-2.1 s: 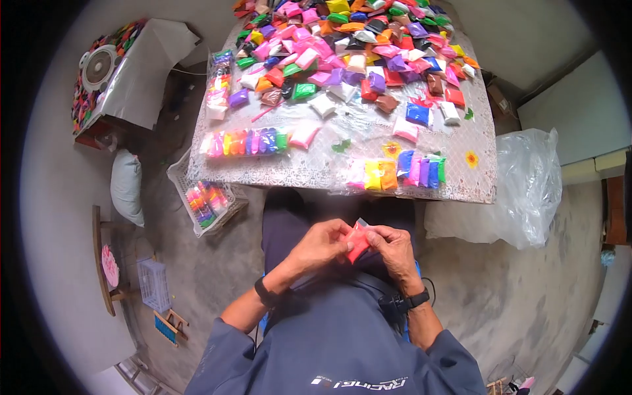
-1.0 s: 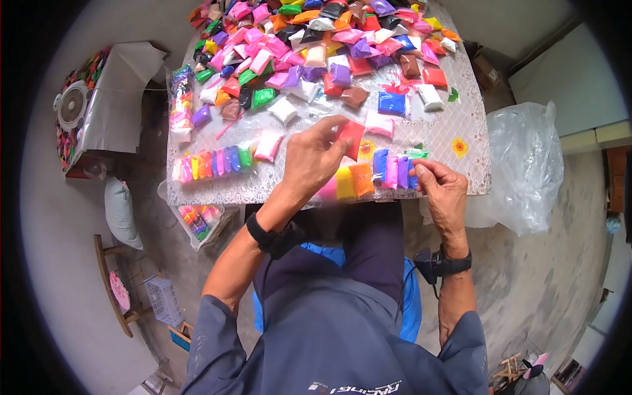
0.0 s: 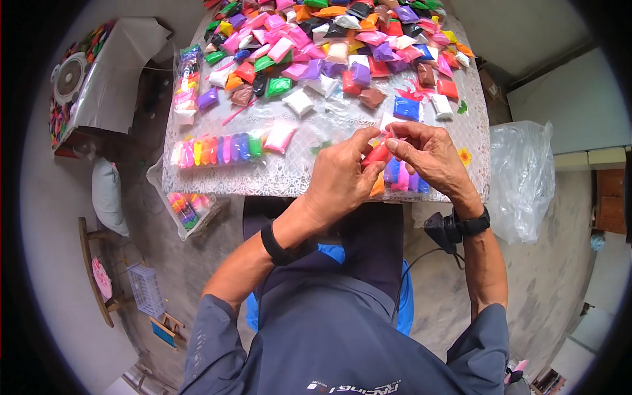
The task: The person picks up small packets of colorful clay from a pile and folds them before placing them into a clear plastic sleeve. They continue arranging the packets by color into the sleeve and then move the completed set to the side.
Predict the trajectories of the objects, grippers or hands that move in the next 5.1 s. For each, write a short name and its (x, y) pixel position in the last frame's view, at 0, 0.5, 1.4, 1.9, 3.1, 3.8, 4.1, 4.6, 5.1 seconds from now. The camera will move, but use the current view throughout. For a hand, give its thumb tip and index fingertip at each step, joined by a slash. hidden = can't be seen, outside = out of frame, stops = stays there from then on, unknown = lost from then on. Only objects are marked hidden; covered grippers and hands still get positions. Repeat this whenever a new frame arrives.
left hand: (382, 161)/(377, 129) (373, 171)/(369, 145) (340, 175)/(339, 161) (349, 228)/(350, 217) (368, 193)/(361, 167) (362, 187)/(362, 180) (365, 189)/(363, 182) (365, 189)/(363, 183) (358, 186)/(357, 178)
right hand: (388, 142)/(387, 130) (384, 143)/(383, 143) (401, 130)/(401, 131) (399, 127)/(397, 132) (391, 130)/(391, 133) (395, 136)/(392, 139) stops

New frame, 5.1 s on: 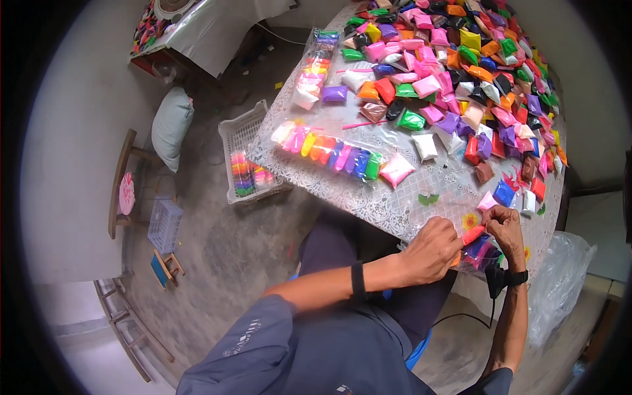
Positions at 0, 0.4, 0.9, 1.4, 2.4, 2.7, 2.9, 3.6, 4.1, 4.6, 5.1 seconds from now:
red clay packet: (473, 235) (470, 235) (469, 235) (470, 233) (468, 232) (474, 227) (473, 230) (468, 242) (466, 244) (461, 252) (462, 255)
left hand: (453, 253)/(456, 246) (380, 218)/(375, 205) (368, 198)/(356, 185) (363, 201)/(357, 188) (449, 226)/(453, 213) (475, 231)/(474, 216) (478, 225)/(478, 208) (479, 228)/(476, 222) (476, 230)/(472, 226) (474, 235)/(469, 232) (478, 240)/(485, 225)
right hand: (489, 220)/(488, 224) (488, 222)/(486, 224) (486, 220)/(485, 223) (486, 219)/(485, 223) (484, 218)/(479, 218) (481, 218)/(478, 217) (489, 220)/(488, 212) (471, 279)/(473, 276) (455, 269)/(440, 268) (453, 265)/(446, 263) (452, 264)/(448, 262)

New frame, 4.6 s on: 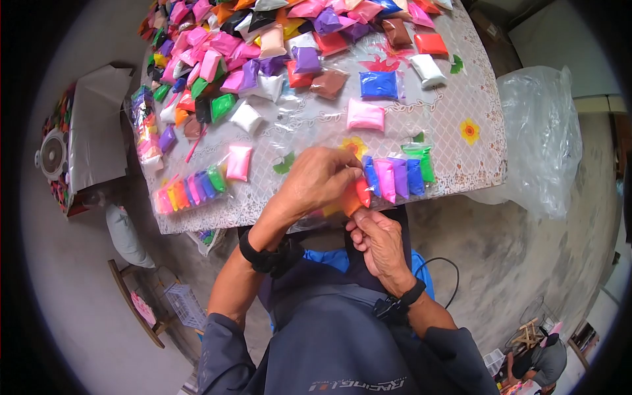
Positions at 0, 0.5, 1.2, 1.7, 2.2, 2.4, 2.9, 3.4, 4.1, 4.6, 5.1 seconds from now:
left hand: (354, 168)/(350, 166) (360, 172)/(359, 147) (367, 180)/(374, 157) (370, 176)/(366, 147) (319, 167)/(313, 141) (311, 181)/(307, 154) (284, 230)/(281, 211) (280, 241)/(278, 226) (259, 250)/(259, 241) (244, 251)/(250, 254) (228, 239)/(238, 248)
right hand: (359, 213)/(351, 215) (357, 214)/(351, 214) (365, 214)/(358, 213) (367, 211)/(361, 207) (366, 216)/(359, 215) (357, 220)/(348, 221) (344, 231)/(335, 228) (331, 240)/(325, 237) (315, 266)/(312, 262) (313, 273)/(311, 269) (303, 266)/(300, 258)

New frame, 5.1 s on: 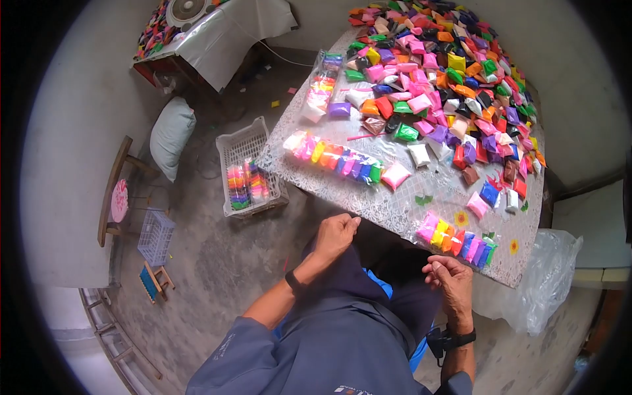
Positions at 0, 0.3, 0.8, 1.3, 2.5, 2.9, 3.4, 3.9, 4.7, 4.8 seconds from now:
left hand: (358, 216)/(351, 229) (351, 224)/(345, 231) (354, 238)/(347, 243) (352, 234)/(347, 239) (402, 240)/(406, 222) (402, 238)/(407, 212) (402, 239)/(406, 214) (403, 240)/(406, 217) (409, 252)/(413, 230) (409, 252)/(412, 230)
right hand: (435, 261)/(429, 257) (414, 280)/(408, 272) outside (300, 381)/(296, 364) (395, 282)/(391, 281) (395, 274)/(393, 275) (384, 261)/(383, 263) (330, 177)/(333, 156) (308, 156)/(312, 138) (311, 160)/(311, 138)

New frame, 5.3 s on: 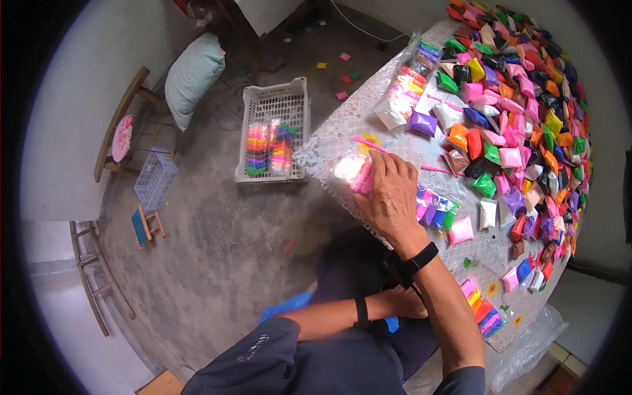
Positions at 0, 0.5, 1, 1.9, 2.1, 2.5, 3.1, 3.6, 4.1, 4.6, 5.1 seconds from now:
left hand: (437, 307)/(448, 289) (432, 312)/(442, 289) (433, 300)/(442, 293) (439, 295)/(452, 282) (443, 303)/(456, 283) (435, 297)/(453, 281) (429, 297)/(453, 280) (386, 268)/(397, 256) (367, 225)/(374, 207) (372, 224)/(376, 207) (398, 281)/(379, 286)
right hand: (358, 187)/(376, 150) (361, 177)/(374, 144) (358, 184)/(372, 144) (432, 255)/(445, 224) (422, 291)/(441, 262) (388, 337)/(401, 313) (399, 353)/(414, 334) (413, 344)/(427, 330) (400, 336)/(410, 320) (407, 339)/(419, 322) (473, 349)/(479, 333)

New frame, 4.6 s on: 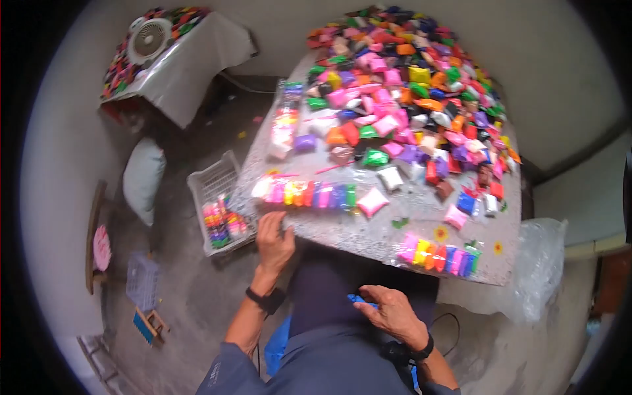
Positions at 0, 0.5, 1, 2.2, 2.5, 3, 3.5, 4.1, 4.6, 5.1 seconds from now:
light pink clay packet: (453, 136) (453, 136) (453, 136) (453, 136) (453, 136) (446, 162) (448, 168) (438, 196) (415, 222) (347, 258)
left hand: (291, 227)/(286, 212) (339, 263)/(324, 273) (340, 266)/(328, 273) (336, 261)/(327, 269) (336, 263)/(326, 270) (334, 264)/(328, 268) (335, 263)/(324, 269) (260, 213)/(240, 186) (266, 204)/(257, 170) (266, 188)/(259, 167)
right hand: (361, 301)/(367, 285) (432, 284)/(432, 269) (484, 198)/(489, 200) (451, 153)/(460, 155) (454, 160)/(458, 153) (454, 170)/(457, 161) (451, 176)/(453, 163) (442, 211)/(445, 192) (418, 239)/(418, 219) (350, 270)/(350, 260)

